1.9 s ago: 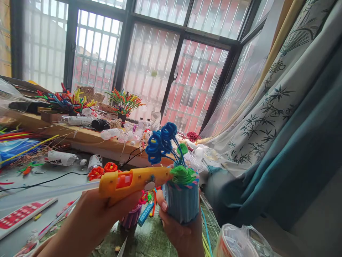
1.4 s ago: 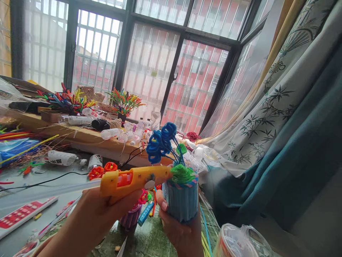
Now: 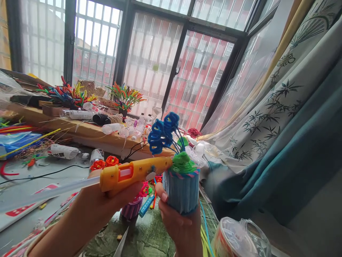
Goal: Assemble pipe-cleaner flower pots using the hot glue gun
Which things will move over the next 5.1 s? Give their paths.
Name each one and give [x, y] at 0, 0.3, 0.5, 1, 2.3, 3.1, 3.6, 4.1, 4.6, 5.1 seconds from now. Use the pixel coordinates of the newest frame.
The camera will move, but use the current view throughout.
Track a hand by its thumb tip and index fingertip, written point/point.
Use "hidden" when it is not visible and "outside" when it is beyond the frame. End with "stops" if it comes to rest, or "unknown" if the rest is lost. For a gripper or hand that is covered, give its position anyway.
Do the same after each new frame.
yellow hot glue gun: [136, 172] [134, 172] [134, 172] [131, 176] [133, 187] outside outside [85, 235] stops
blue pipe-cleaner flower pot: [181, 181] [181, 180] [181, 178] [181, 174] [196, 166] [191, 168] [187, 169] [181, 167] [183, 167] [178, 174]
left hand: [139, 184]/[130, 192] [137, 182]/[130, 190] [135, 184]/[137, 186] [135, 184]/[125, 194] [125, 199]/[127, 185] outside/[108, 256] outside [135, 230]/[136, 202] [184, 179]/[173, 162] [166, 171]/[167, 169]
right hand: [189, 177]/[169, 187] [195, 175]/[170, 188] [195, 175]/[170, 180] [197, 173]/[171, 177] [207, 176]/[202, 169] [183, 183]/[194, 166] [178, 183]/[189, 166] [171, 177]/[188, 166] [174, 179]/[187, 168] [163, 188]/[182, 165]

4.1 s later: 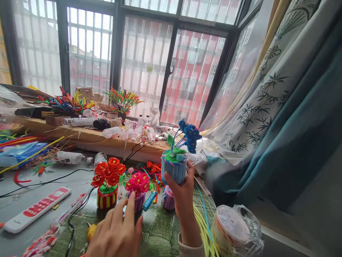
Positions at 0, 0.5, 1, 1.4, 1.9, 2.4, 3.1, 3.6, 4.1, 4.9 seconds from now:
blue pipe-cleaner flower pot: [175, 163] [177, 163] [173, 169] [167, 172] [168, 171] [168, 173] [169, 172] [168, 173] [167, 174] [177, 169]
left hand: [137, 219]/[137, 196] [178, 172]/[168, 158] [159, 167]/[160, 164] [153, 168]/[154, 175] [153, 165]/[153, 170] [157, 171]/[158, 174] [154, 164]/[154, 171] [156, 172]/[157, 175] [153, 173]/[155, 179] [126, 160]/[127, 164]
right hand: [165, 172]/[182, 161] [169, 173]/[182, 163] [159, 182]/[177, 161] [151, 186]/[162, 173] [156, 185]/[169, 163] [154, 187]/[166, 170] [159, 186]/[172, 162] [155, 188]/[170, 161] [155, 188]/[169, 163] [170, 180]/[181, 162]

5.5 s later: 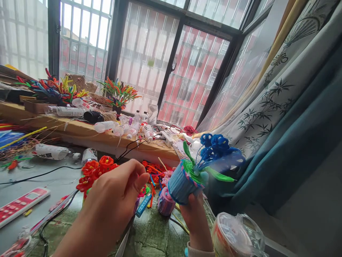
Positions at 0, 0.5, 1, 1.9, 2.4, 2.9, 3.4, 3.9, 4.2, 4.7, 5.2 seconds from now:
blue pipe-cleaner flower pot: [187, 178] [178, 189] [172, 192] [174, 187] [177, 187] [178, 189] [178, 187] [175, 188] [174, 188] stops
left hand: [144, 174]/[136, 187] [166, 179]/[169, 178] [158, 180]/[155, 187] [126, 161]/[125, 182] unknown
right hand: [189, 194]/[186, 175] [179, 207]/[176, 184] [172, 211]/[171, 183] [177, 207]/[175, 181] [184, 204]/[177, 181] [182, 207]/[178, 184] [181, 207]/[178, 183] [175, 207]/[174, 181] [171, 207]/[172, 182] [172, 209]/[172, 182] [172, 213]/[172, 179]

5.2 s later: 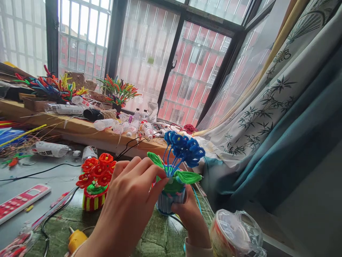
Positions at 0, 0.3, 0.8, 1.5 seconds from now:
left hand: [165, 176]/[162, 182] [162, 175]/[162, 183] [158, 169]/[159, 176] [162, 173]/[164, 180]
right hand: [171, 209]/[171, 176] [171, 208]/[171, 176] [171, 208]/[172, 179] [169, 201]/[171, 170]

